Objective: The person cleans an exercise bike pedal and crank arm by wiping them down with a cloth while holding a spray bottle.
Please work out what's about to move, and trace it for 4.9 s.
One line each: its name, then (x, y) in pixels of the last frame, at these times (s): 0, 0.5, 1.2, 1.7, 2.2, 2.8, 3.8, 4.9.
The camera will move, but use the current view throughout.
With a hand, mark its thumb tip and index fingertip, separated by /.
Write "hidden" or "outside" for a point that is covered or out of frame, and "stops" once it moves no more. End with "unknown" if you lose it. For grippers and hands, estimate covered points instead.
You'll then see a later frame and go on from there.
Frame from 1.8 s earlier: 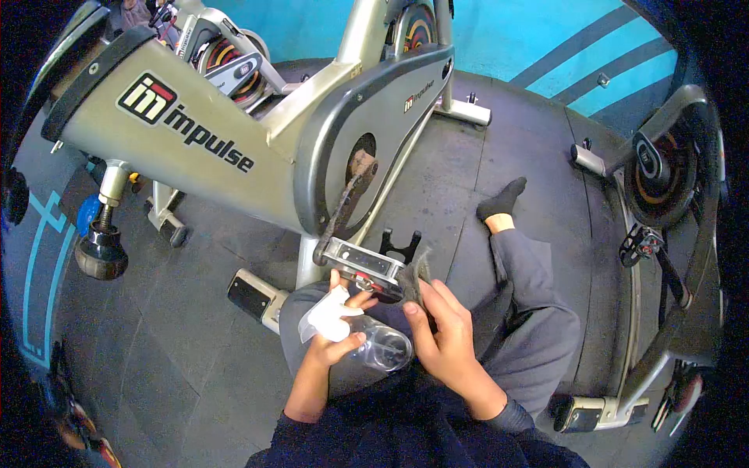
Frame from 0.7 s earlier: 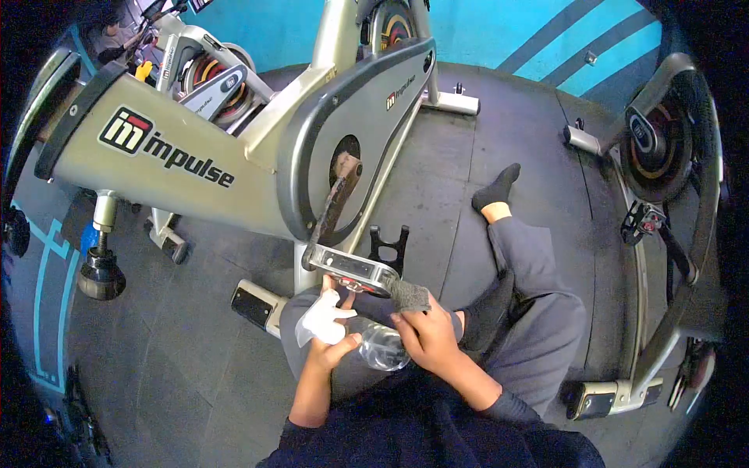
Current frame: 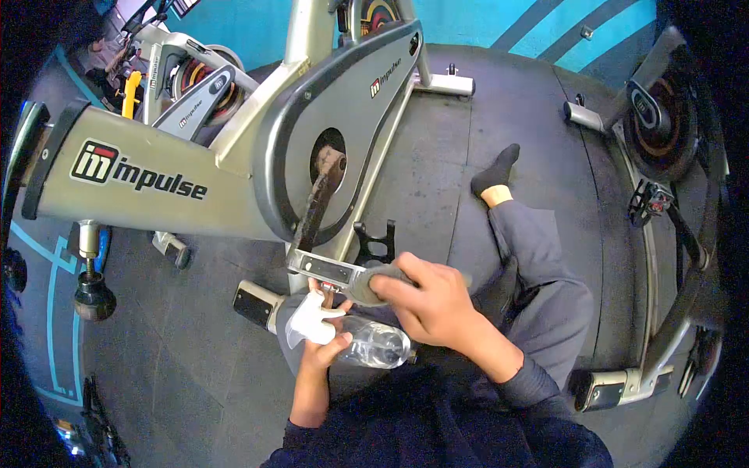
clear spray bottle with white trigger: (355, 337) (351, 340) (351, 339) (349, 340) (351, 338) (351, 338) (350, 340) (328, 388)
grey-green cleaning cloth: (377, 284) (378, 288) (387, 301) (393, 289) (391, 299) (393, 299) (394, 290) (392, 265)
metal bike pedal with black toe cage: (331, 273) (329, 269) (328, 274) (331, 272) (330, 272) (331, 272) (331, 272) (338, 288)
left hand: (349, 337)/(318, 282) (345, 342)/(312, 282) (343, 338)/(306, 280) (345, 340)/(310, 278) (343, 338)/(308, 279) (342, 339)/(308, 280) (343, 338)/(306, 280) (323, 393)/(286, 325)
right hand: (393, 301)/(376, 284) (376, 317)/(380, 306) (374, 331)/(382, 319) (375, 325)/(383, 306) (380, 333)/(385, 307) (378, 337)/(387, 316) (375, 325)/(381, 301) (367, 297)/(376, 245)

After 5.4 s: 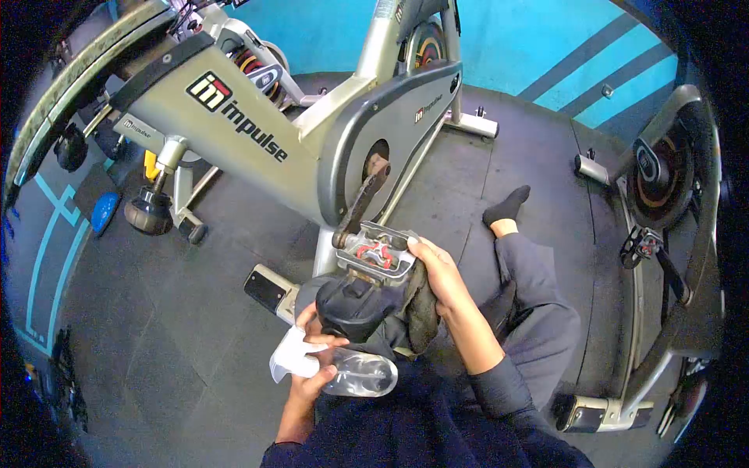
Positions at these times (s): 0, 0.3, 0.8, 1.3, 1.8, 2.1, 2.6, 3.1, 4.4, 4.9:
clear spray bottle with white trigger: (342, 371) (352, 375) (366, 358) (393, 360) (404, 329) (400, 323) (402, 321) (370, 359) (379, 342) (381, 342)
grey-green cleaning cloth: (420, 304) (412, 308) (423, 296) (419, 284) (416, 260) (417, 258) (417, 256) (416, 287) (433, 269) (425, 263)
metal bike pedal with black toe cage: (370, 267) (367, 273) (368, 261) (371, 251) (363, 250) (362, 249) (361, 247) (360, 260) (369, 252) (369, 250)
left hand: (334, 372)/(328, 334) (363, 382)/(360, 337) (381, 357)/(381, 319) (401, 360)/(392, 335) (429, 324)/(411, 310) (426, 316)/(407, 306) (427, 315)/(410, 300) (387, 358)/(372, 329) (379, 348)/(390, 318) (384, 347)/(393, 316)
right hand: (408, 240)/(390, 239) (416, 243)/(396, 259) (421, 266)/(411, 260) (403, 274)/(411, 249) (401, 277)/(411, 250) (402, 277)/(409, 250) (403, 276)/(411, 250) (400, 277)/(411, 250) (428, 293)/(428, 275) (423, 280)/(421, 263)

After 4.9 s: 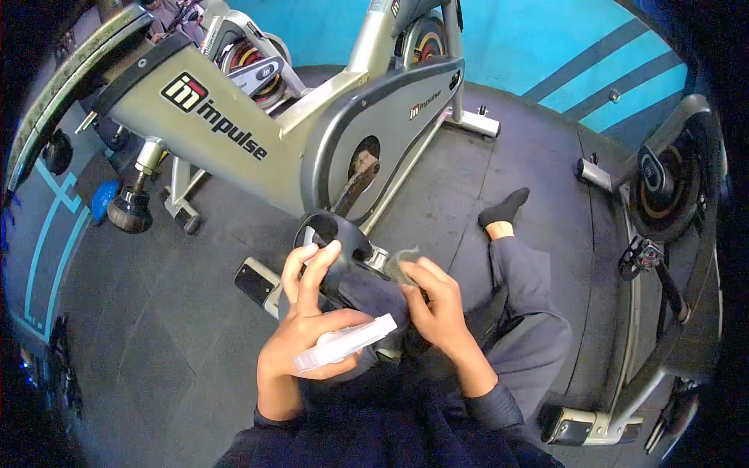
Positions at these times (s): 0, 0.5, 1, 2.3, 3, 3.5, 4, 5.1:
grey-green cleaning cloth: (404, 268) (384, 268) (388, 272) (396, 276) (402, 281) (394, 277) (388, 273) (395, 261)
right hand: (402, 285)/(399, 268) (388, 294)/(378, 274) (391, 296)/(381, 277) (391, 298)/(389, 286) (393, 303)/(394, 293) (391, 300)/(389, 289) (391, 298)/(384, 281) (393, 288)/(387, 269)

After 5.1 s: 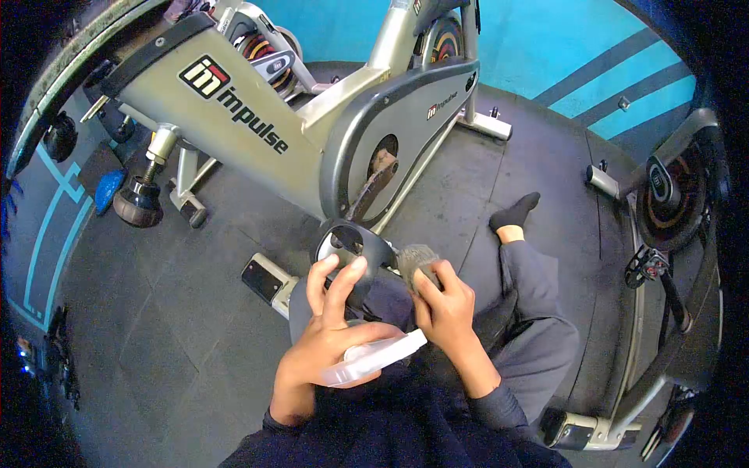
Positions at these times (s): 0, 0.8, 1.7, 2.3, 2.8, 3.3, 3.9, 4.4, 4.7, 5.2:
grey-green cleaning cloth: (417, 263) (425, 270) (428, 270) (417, 264) (423, 267) (416, 263) (416, 271) (408, 262) (430, 289) (410, 273)
right hand: (414, 291)/(409, 272) (411, 292)/(419, 282) (412, 296)/(418, 281) (404, 292)/(409, 274) (417, 290)/(421, 280) (405, 293)/(412, 273) (414, 297)/(408, 270) (415, 283)/(407, 263) (433, 264)/(408, 261) (409, 297)/(406, 273)

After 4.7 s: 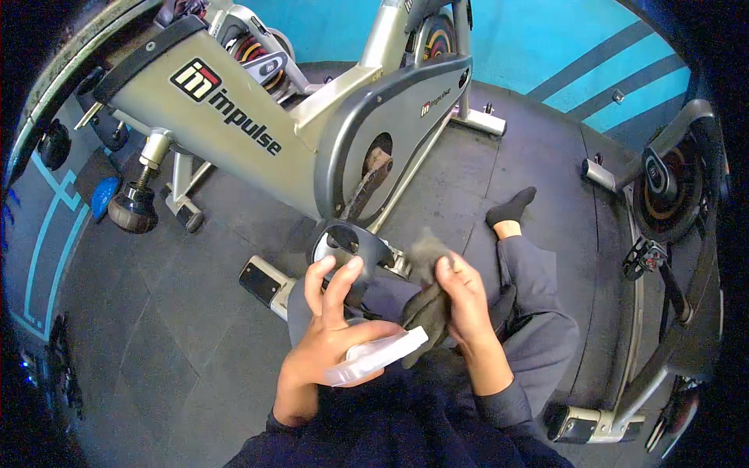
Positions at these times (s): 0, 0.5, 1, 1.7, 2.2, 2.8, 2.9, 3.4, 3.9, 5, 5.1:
grey-green cleaning cloth: (428, 287) (407, 272) (440, 287) (412, 270) (415, 274) (417, 275) (417, 277) (417, 273) (408, 257) (407, 246) (406, 249)
right hand: (430, 261)/(406, 259) (407, 296)/(403, 271) (452, 260)/(433, 251) (415, 274)/(411, 263) (415, 297)/(415, 275) (407, 302)/(410, 281) (408, 304)/(411, 283) (406, 298)/(408, 272) (413, 275)/(411, 258) (409, 274)/(398, 256) (404, 276)/(393, 258)

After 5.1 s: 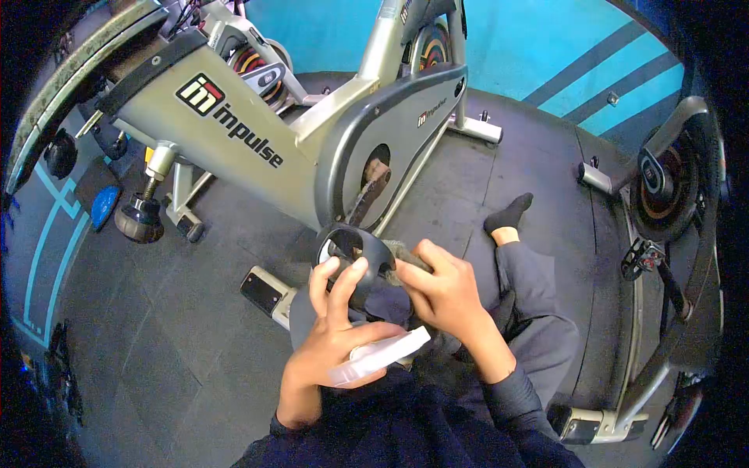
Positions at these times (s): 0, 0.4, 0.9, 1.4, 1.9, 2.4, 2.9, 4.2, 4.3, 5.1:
grey-green cleaning cloth: (405, 257) (406, 258) (405, 260) (438, 271) (420, 273) (417, 271) (420, 271) (408, 281) stops
right hand: (403, 284)/(393, 266) (406, 280)/(397, 263) (404, 281)/(396, 263) (439, 254)/(438, 235) (428, 295)/(420, 273) (426, 293)/(417, 269) (426, 295)/(421, 274) (413, 301)/(393, 276) (416, 302)/(397, 277) (416, 302)/(398, 279)

